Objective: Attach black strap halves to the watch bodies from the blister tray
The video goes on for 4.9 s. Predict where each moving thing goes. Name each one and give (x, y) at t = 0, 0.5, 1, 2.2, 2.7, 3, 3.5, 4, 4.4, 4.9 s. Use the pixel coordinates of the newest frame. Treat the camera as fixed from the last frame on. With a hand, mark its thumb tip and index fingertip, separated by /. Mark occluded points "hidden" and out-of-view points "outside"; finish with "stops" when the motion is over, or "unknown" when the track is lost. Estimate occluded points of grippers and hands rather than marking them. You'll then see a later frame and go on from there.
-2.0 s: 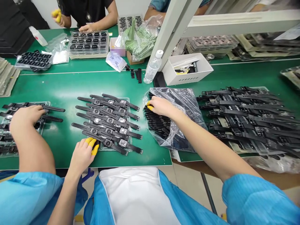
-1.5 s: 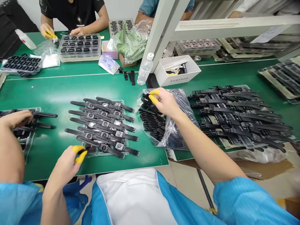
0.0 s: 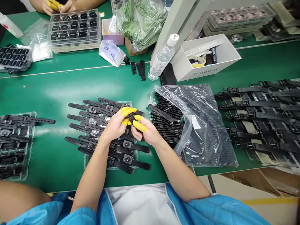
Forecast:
black smartwatch body: (130, 117) (132, 116) (131, 119) (96, 105) (130, 117) (130, 117) (131, 118) (132, 116) (119, 122) (92, 170)
black perforated strap half: (138, 114) (140, 113) (137, 121) (113, 112) (140, 113) (140, 112) (128, 115) (116, 119) (106, 121) (77, 171)
black buckle strap half: hidden hidden hidden hidden (138, 132) (138, 134) (139, 134) (139, 129) (131, 123) (105, 169)
left hand: (124, 121)/(137, 111) (128, 118)/(138, 110) (130, 122)/(136, 114) (102, 100)/(97, 102) (126, 120)/(137, 111) (127, 119)/(136, 112) (130, 122)/(135, 113) (131, 120)/(135, 108) (105, 123)/(108, 110) (66, 170)/(73, 170)
right hand: (133, 122)/(131, 124) (136, 118)/(135, 122) (135, 118)/(139, 124) (128, 122)/(130, 126) (131, 121)/(132, 123) (133, 120)/(135, 122) (133, 118)/(136, 122) (134, 118)/(134, 119) (128, 123)/(127, 123) (111, 170)/(111, 169)

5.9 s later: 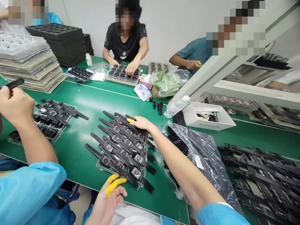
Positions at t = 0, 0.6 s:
black smartwatch body: (106, 161) (101, 139)
black perforated strap half: (93, 151) (101, 126)
black buckle strap half: (118, 170) (103, 160)
clear blister tray of watches: (123, 149) (134, 157)
left hand: (115, 180)/(118, 176) (98, 161)/(99, 154)
right hand: (131, 122)/(134, 124) (158, 133)/(157, 135)

